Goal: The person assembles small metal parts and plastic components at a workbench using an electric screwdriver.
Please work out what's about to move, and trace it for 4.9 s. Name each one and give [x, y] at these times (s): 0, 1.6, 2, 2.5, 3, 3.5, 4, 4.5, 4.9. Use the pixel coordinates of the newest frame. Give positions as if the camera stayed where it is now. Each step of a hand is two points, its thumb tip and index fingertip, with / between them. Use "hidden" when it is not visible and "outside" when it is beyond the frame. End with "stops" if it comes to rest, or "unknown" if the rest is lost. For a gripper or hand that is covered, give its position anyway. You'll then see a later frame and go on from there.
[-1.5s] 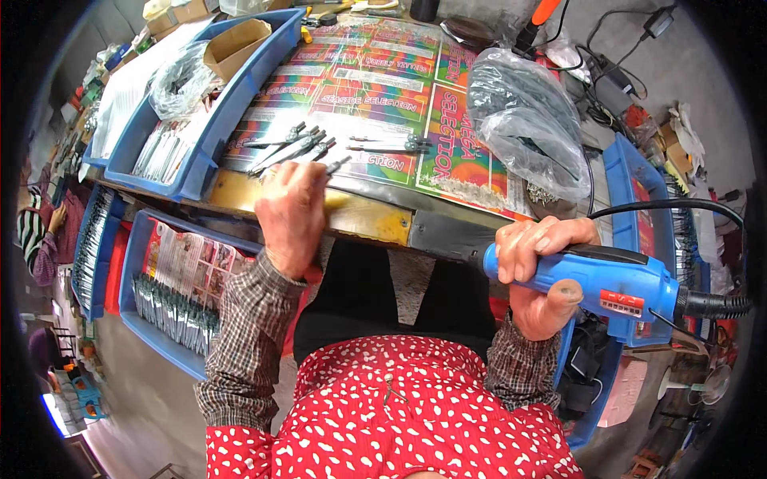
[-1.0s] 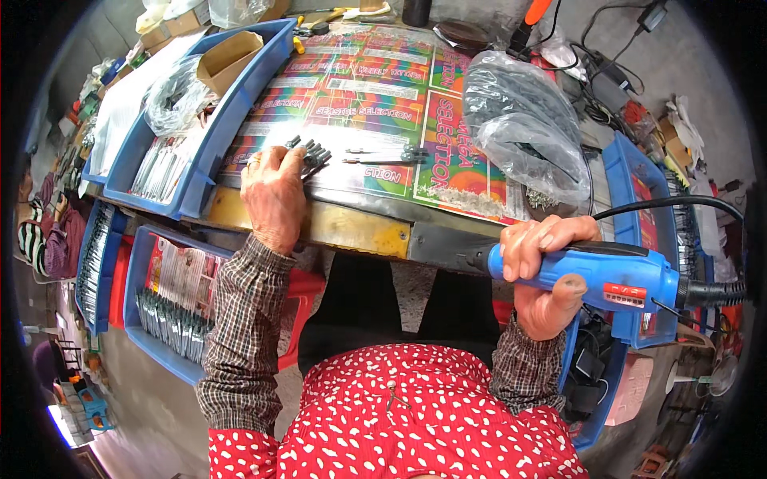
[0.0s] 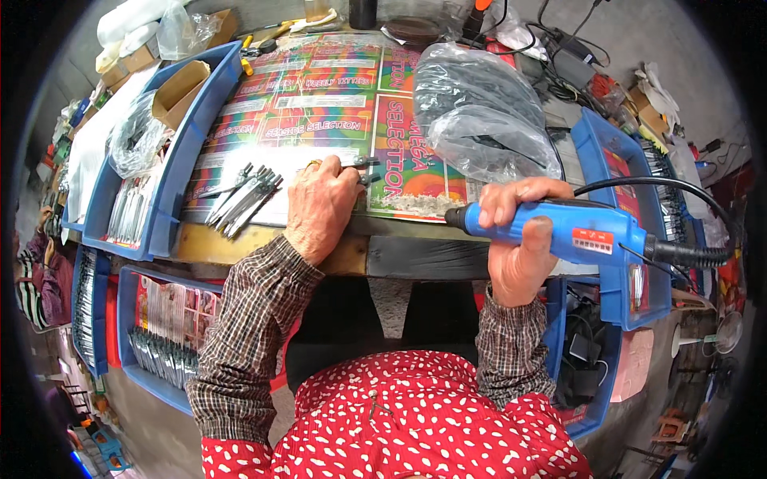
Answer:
blue electric screwdriver: [557, 231] [556, 209] [562, 217] [565, 223] [566, 227] stops
metal drawing compass with black head: [361, 180] [407, 209] [417, 210] [421, 208] [424, 208] [424, 210] [425, 212] [425, 211] [434, 204]
left hand: [355, 189]/[352, 178] [407, 222]/[412, 212] [414, 216]/[412, 207] [414, 216]/[422, 194] [415, 215]/[423, 204] [414, 221]/[423, 205] [421, 219]/[423, 210] [415, 219]/[422, 207] [433, 227]/[437, 218]
right hand: [545, 229]/[526, 191] [539, 196]/[540, 170] [569, 226]/[541, 178] [569, 235]/[542, 182] [554, 226]/[546, 185] [571, 226]/[557, 188] stops

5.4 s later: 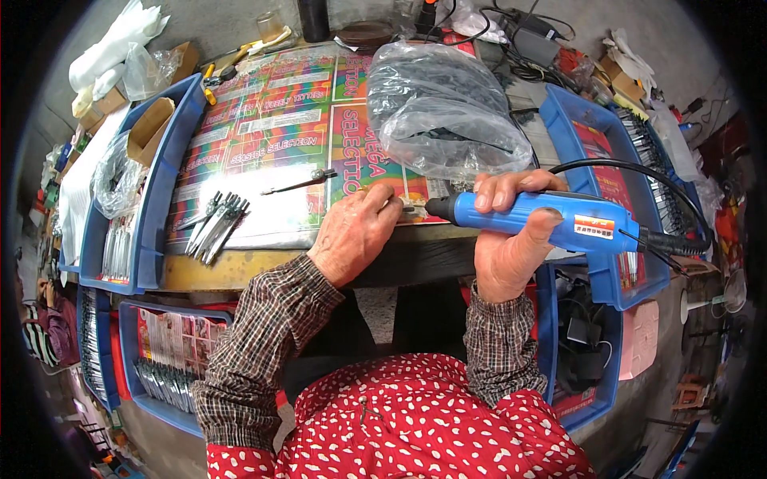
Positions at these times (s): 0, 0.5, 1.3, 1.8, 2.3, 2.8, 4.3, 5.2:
blue electric screwdriver: [545, 218] [549, 228] [540, 229] [541, 243] [525, 266] [494, 294] [430, 303] [424, 310]
metal drawing compass with black head: [387, 205] [393, 207] [389, 204] [374, 205] [351, 258] [354, 293] [371, 282] [372, 283]
left hand: [390, 218]/[392, 205] [384, 212]/[388, 199] [380, 210]/[384, 197] [374, 208]/[374, 197] [352, 264]/[357, 253] [357, 298]/[362, 291] [375, 286]/[379, 290] [375, 285]/[379, 289]
right hand: [547, 221]/[530, 181] [551, 224]/[534, 189] [530, 221]/[522, 191] [532, 235]/[522, 201] [538, 280]/[501, 222] [470, 329]/[471, 254] [445, 371]/[400, 273] [454, 383]/[391, 271]

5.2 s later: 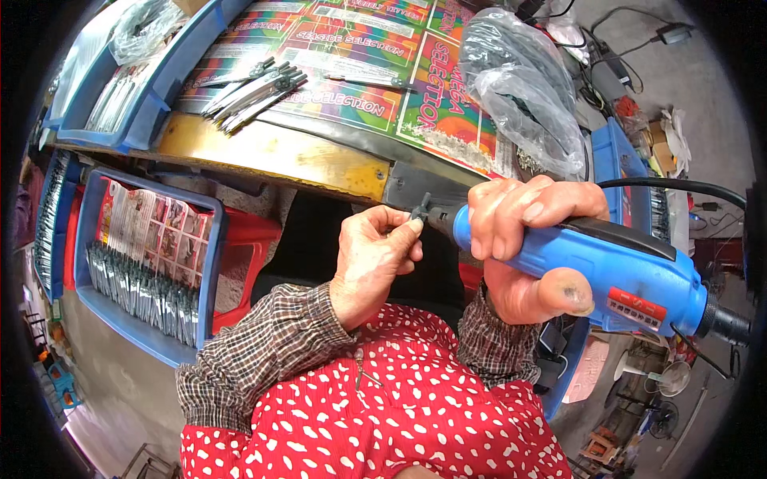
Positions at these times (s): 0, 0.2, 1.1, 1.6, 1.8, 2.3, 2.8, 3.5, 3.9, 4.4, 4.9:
blue electric screwdriver: [579, 260] [576, 254] [590, 275] [592, 253] [597, 252] [607, 244] [603, 220] [584, 188] [597, 205] [605, 220] [607, 228]
metal drawing compass with black head: [417, 218] [417, 217] [407, 232] [290, 111] [294, 106] [271, 110] stops
metal drawing compass with black head: [370, 83] [370, 83] [370, 83] [370, 83] [370, 83] [370, 83] [394, 83] [391, 116] [425, 165] [426, 174] [431, 176]
left hand: [420, 222]/[418, 228] [420, 222]/[419, 230] [413, 231]/[415, 228] [287, 116]/[287, 108] [284, 111]/[292, 99] [368, 90]/[378, 78] [390, 88]/[394, 78] [408, 121]/[410, 103] [423, 180]/[437, 169] [419, 185]/[427, 178] [420, 177]/[440, 158]
right hand: [585, 340]/[542, 210] [586, 330]/[540, 204] [568, 315]/[562, 224] [576, 266]/[566, 209] [583, 262]/[572, 207] [595, 253]/[579, 199] [590, 209]/[584, 175] [585, 177]/[568, 148] [614, 206]/[585, 167] [641, 247]/[600, 181] [640, 250]/[599, 183]

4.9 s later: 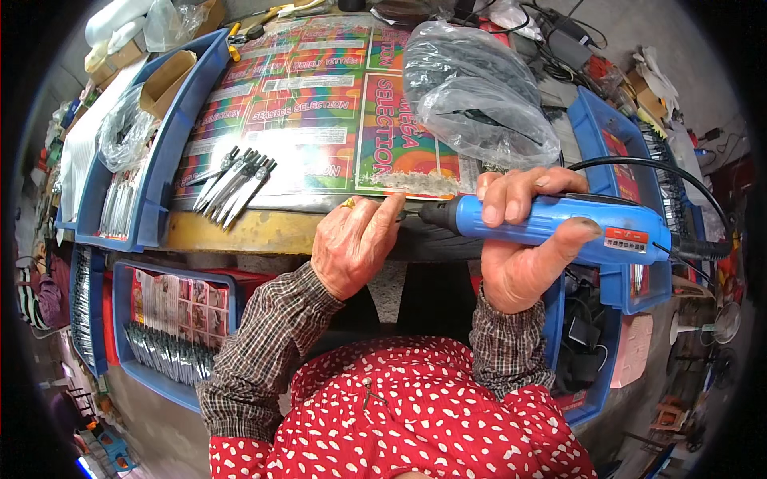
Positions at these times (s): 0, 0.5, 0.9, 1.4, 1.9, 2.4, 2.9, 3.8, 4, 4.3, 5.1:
blue electric screwdriver: [558, 225] [563, 230] [568, 233] [559, 234] [556, 234] [561, 231] [559, 230] [541, 215] [538, 211] [548, 214] [552, 217]
metal drawing compass with black head: [394, 217] [385, 218] [385, 219] [384, 217] [381, 216] [380, 217] [381, 216] [370, 210] [371, 210] [372, 214] [377, 217]
right hand: [598, 241]/[544, 177] [609, 248]/[547, 186] [607, 246]/[555, 186] [595, 248]/[545, 188] [592, 250]/[542, 188] [607, 246]/[554, 188] [599, 244]/[546, 187] [553, 213]/[516, 176] [542, 210]/[513, 172] [580, 217]/[528, 177] unknown

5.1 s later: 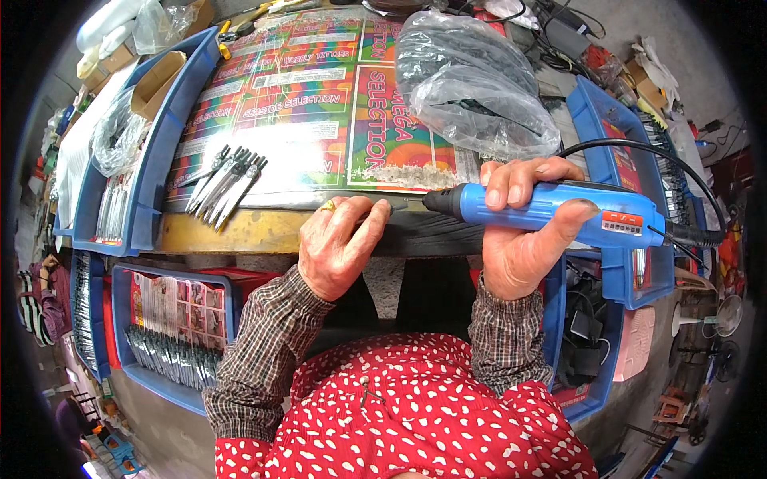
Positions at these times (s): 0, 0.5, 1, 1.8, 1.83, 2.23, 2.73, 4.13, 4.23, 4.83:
blue electric screwdriver: [553, 211] [555, 212] [548, 214] [557, 214] [558, 215] [561, 216] [567, 248] [514, 281] [513, 281] [471, 257]
metal drawing compass with black head: [370, 213] [380, 214] [381, 214] [376, 213] [376, 213] [372, 211] [363, 234] [385, 254] stops
left hand: [373, 218]/[381, 203] [377, 218]/[377, 213] [374, 219]/[385, 197] [372, 220]/[383, 200] [372, 220]/[383, 200] [373, 219]/[385, 198] [366, 239]/[368, 226] [391, 257]/[393, 265] stops

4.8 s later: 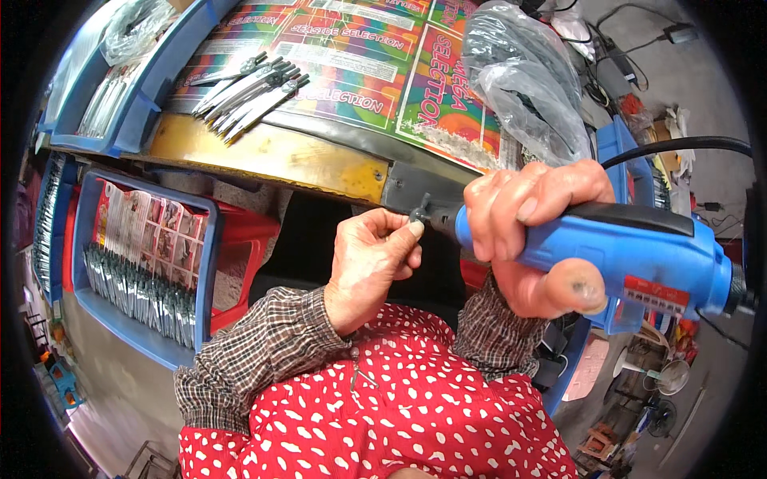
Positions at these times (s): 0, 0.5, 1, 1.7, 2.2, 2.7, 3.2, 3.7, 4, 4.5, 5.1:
blue electric screwdriver: [590, 247] [586, 241] [581, 249] [580, 257] [594, 274] [591, 263] [486, 240] [446, 233] [442, 228] stops
metal drawing compass with black head: [416, 220] [418, 219] [418, 220] [418, 219] [408, 234] [358, 206] [372, 217] stops
left hand: [421, 225]/[418, 234] [422, 221]/[420, 232] [423, 224]/[421, 234] [423, 220]/[421, 231] [415, 234]/[417, 232] [360, 209]/[358, 205] [378, 216]/[380, 212] [376, 226]/[379, 211] [371, 228]/[373, 208] stops
right hand: [588, 343]/[542, 205] [603, 305]/[529, 180] [596, 348]/[535, 203] [592, 324]/[526, 185] [567, 326]/[572, 225] [558, 274]/[566, 210] [405, 250]/[428, 229] [386, 251]/[395, 223] [386, 256]/[395, 242] [383, 258]/[398, 249] [388, 258]/[401, 246]

